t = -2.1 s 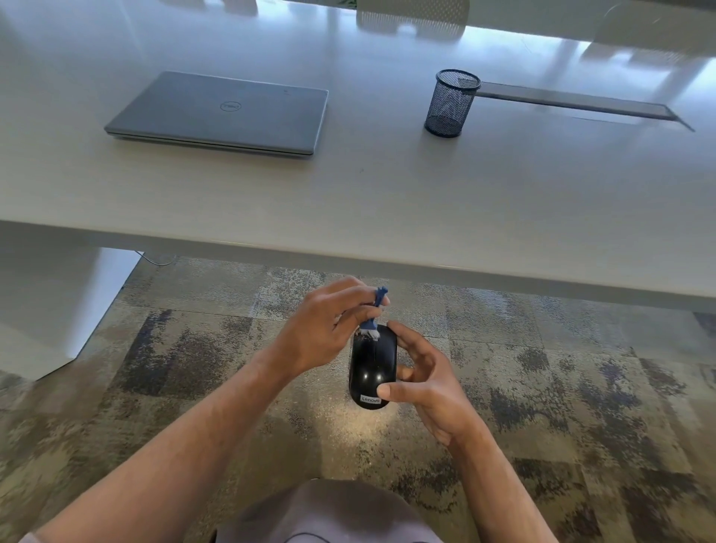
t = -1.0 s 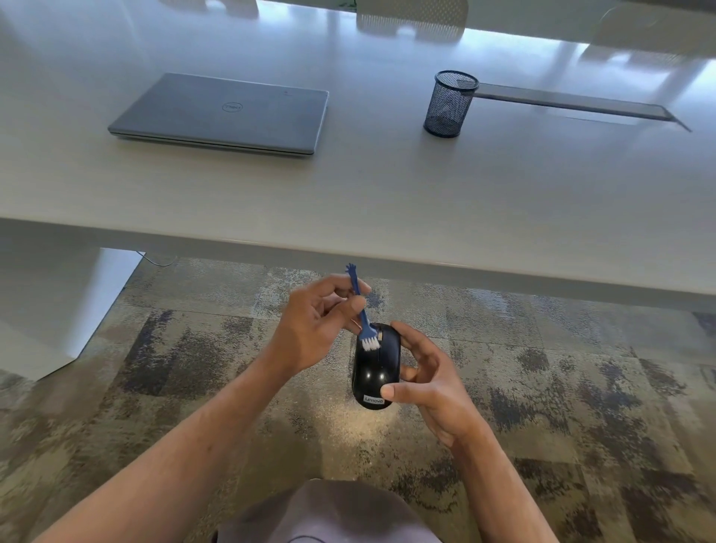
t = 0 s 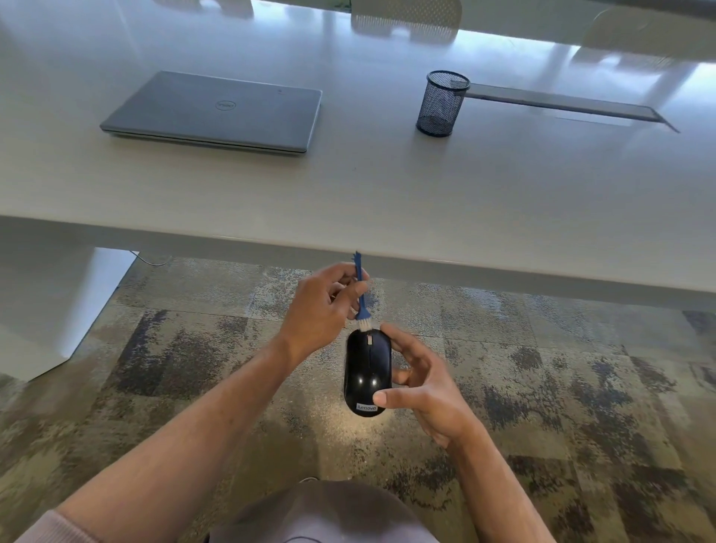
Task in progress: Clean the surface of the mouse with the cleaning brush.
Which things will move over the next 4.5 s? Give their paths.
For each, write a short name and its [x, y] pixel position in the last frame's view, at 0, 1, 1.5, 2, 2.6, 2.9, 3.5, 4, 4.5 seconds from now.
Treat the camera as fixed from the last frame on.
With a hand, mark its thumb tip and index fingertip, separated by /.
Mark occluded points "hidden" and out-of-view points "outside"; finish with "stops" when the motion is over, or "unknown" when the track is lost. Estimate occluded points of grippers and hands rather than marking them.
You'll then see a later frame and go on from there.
blue cleaning brush: [361, 291] [365, 287] [359, 303] [363, 296] [364, 294] [363, 303] [369, 301] [376, 310] [378, 313]
left hand: [364, 283]/[370, 277] [371, 279]/[379, 269] [364, 291]/[377, 282] [367, 283]/[377, 271] [367, 286]/[375, 272] [368, 291]/[379, 282] [369, 291]/[378, 281] [375, 303]/[387, 294] [374, 308]/[388, 296]
right hand: [376, 401]/[379, 331] [373, 396]/[375, 326] [372, 397]/[377, 328] [372, 394]/[376, 324] [374, 394]/[377, 324] [373, 397]/[378, 326] [368, 392]/[374, 322] stops

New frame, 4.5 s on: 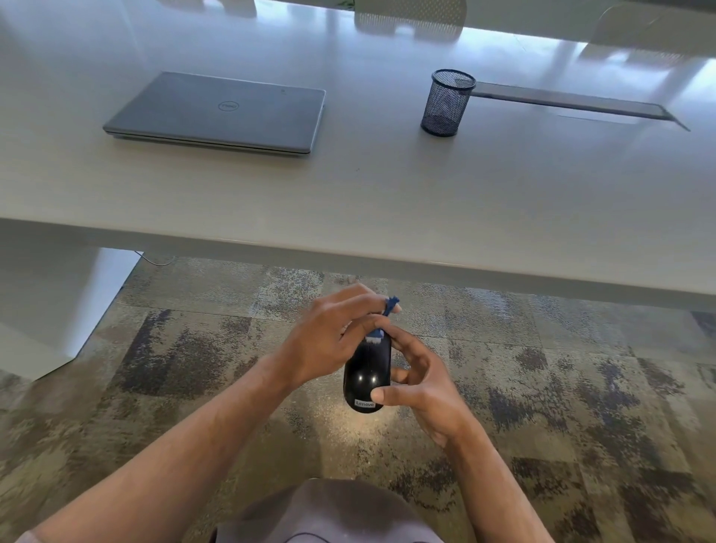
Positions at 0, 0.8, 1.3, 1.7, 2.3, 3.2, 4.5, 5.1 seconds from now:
blue cleaning brush: [384, 318] [371, 312] [373, 312] [370, 310] [377, 315] [365, 300] [363, 298] [375, 293]
left hand: [380, 313]/[394, 301] [369, 307]/[381, 298] [371, 306]/[383, 297] [370, 303]/[379, 293] [376, 306]/[384, 296] [365, 295]/[374, 285] [367, 293]/[373, 285] [381, 286]/[386, 280]

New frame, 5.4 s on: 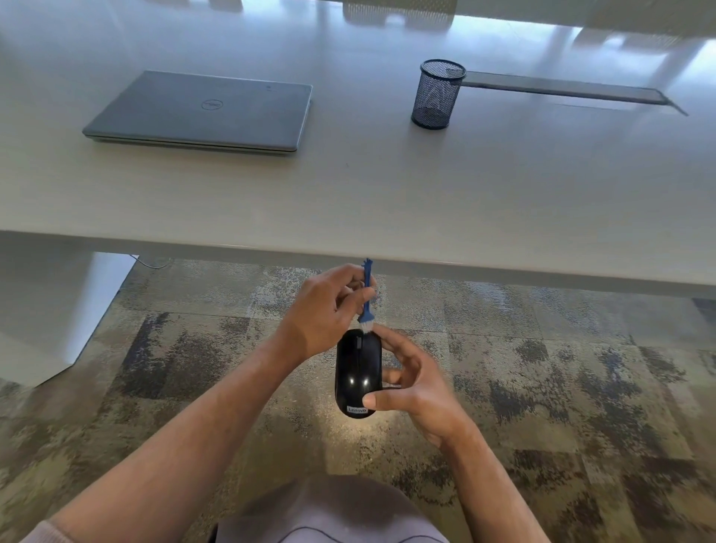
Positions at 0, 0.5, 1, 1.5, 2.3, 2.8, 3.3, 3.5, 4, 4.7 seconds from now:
black computer mouse: [358, 373] [360, 370] [359, 374] [360, 370] [364, 362] [360, 361] [359, 363] [355, 364] [356, 362] [362, 357]
blue cleaning brush: [367, 296] [378, 303] [353, 303] [354, 304] [332, 291] [370, 326] [360, 295] [372, 309] [375, 307] [339, 284]
left hand: [369, 288]/[374, 280] [378, 293]/[377, 286] [357, 296]/[362, 289] [355, 295]/[363, 287] [334, 288]/[336, 283] [372, 318]/[375, 309] [365, 290]/[368, 286] [372, 304]/[376, 296] [376, 301]/[381, 293] [342, 282]/[348, 273]
right hand: [365, 403]/[369, 331] [365, 400]/[370, 330] [363, 403]/[368, 331] [366, 401]/[370, 330] [370, 393]/[378, 323] [366, 389]/[373, 322] [363, 391]/[369, 323] [359, 392]/[364, 323] [359, 389]/[365, 321] [370, 386]/[369, 314]

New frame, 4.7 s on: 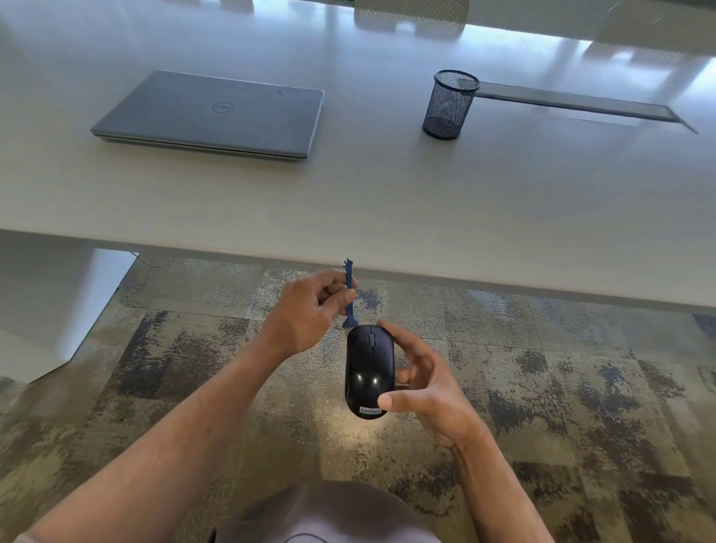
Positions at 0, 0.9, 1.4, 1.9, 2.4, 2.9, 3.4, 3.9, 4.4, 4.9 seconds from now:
black computer mouse: [370, 372] [367, 378] [366, 376] [367, 357] [353, 352] [346, 350] [321, 337] [323, 340] [324, 336] [331, 337]
blue cleaning brush: [349, 296] [368, 315] [373, 317] [384, 308] [395, 320] [408, 331] [402, 355] [399, 341] [390, 392] [410, 375]
left hand: [352, 294]/[358, 285] [370, 323]/[366, 327] [366, 308]/[371, 324] [366, 351]/[363, 341] [350, 348]/[351, 338] [342, 346]/[344, 336] [314, 327]/[325, 327] [316, 332]/[324, 329] [320, 327]/[326, 328] [326, 328]/[332, 328]
right hand: [378, 403]/[378, 327] [373, 403]/[365, 331] [371, 403]/[364, 335] [367, 389]/[369, 322] [386, 354]/[390, 323] [401, 343]/[417, 322] [386, 362]/[398, 353] [383, 347]/[388, 338] [372, 394]/[379, 384] [394, 379]/[401, 376]

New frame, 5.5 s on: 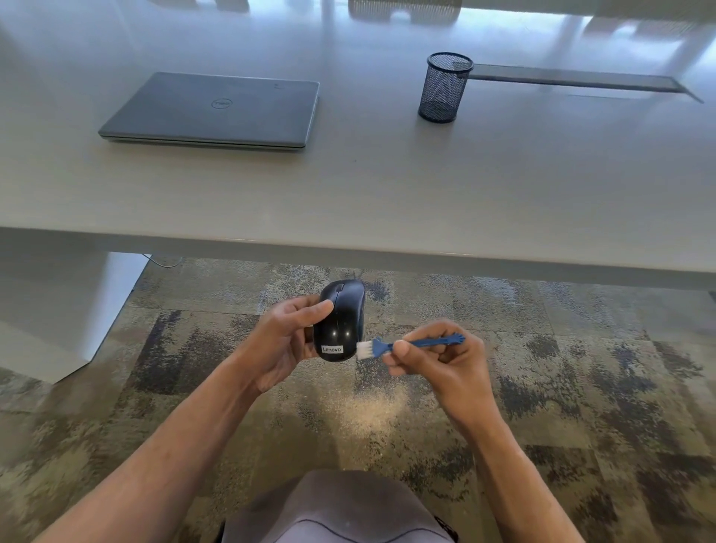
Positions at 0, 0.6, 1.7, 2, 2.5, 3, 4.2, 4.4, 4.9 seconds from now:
black computer mouse: [339, 320] [342, 328] [346, 330] [347, 326] [348, 326] [350, 318] [364, 353] [362, 354] [354, 352]
blue cleaning brush: [411, 344] [414, 329] [408, 341] [412, 336] [395, 371] [386, 383] [440, 281] [412, 274] [398, 279]
left hand: [330, 311]/[341, 308] [337, 317]/[347, 314] [341, 322]/[346, 318] [342, 318]/[344, 315] [343, 317]/[344, 315] [345, 310]/[346, 309] [358, 347]/[368, 332] [356, 349]/[366, 334] [347, 345]/[357, 332]
right hand: [399, 347]/[401, 342] [404, 332]/[404, 329] [393, 352]/[390, 340] [395, 342]/[393, 332] [386, 367]/[385, 355] [376, 380]/[372, 371] [436, 274]/[425, 285] [413, 265]/[402, 281] [399, 270]/[389, 288]

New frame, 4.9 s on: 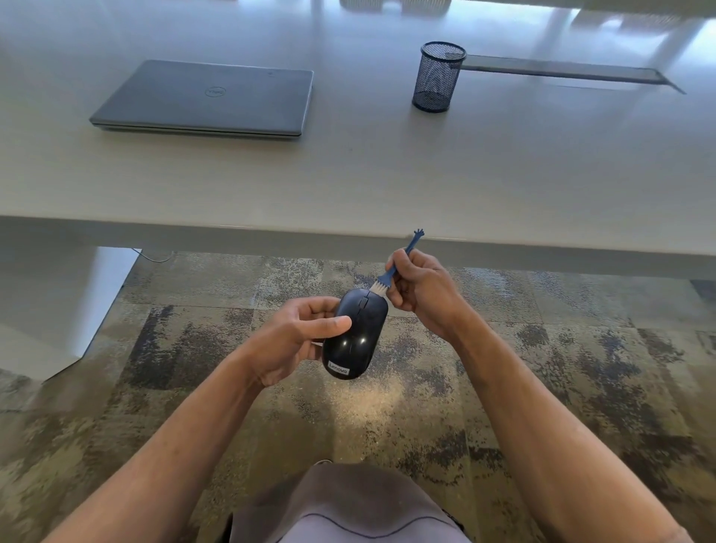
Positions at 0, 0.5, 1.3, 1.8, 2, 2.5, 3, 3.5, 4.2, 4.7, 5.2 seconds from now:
black computer mouse: [356, 334] [354, 325] [348, 310] [349, 308] [345, 310] [342, 303] [343, 302] [344, 300] [366, 331] [360, 326] [355, 319]
blue cleaning brush: [397, 263] [418, 260] [408, 280] [416, 273] [406, 296] [407, 305] [407, 302] [409, 298] [404, 235] [411, 254] [417, 249]
left hand: [349, 326]/[358, 315] [345, 316]/[355, 309] [341, 300]/[347, 296] [342, 300]/[349, 296] [338, 301]/[345, 295] [335, 296]/[340, 291] [335, 294]/[340, 290] [337, 295]/[342, 290] [360, 324]/[367, 311] [354, 320]/[360, 309] [352, 313]/[359, 303]
right hand: [398, 254]/[389, 271] [418, 256]/[404, 267] [405, 277]/[389, 290] [411, 273]/[395, 280] [408, 289]/[393, 299] [404, 305]/[390, 309] [397, 311]/[386, 304] [399, 307]/[390, 295] [401, 232]/[393, 249] [404, 249]/[399, 265] [411, 243]/[404, 259]

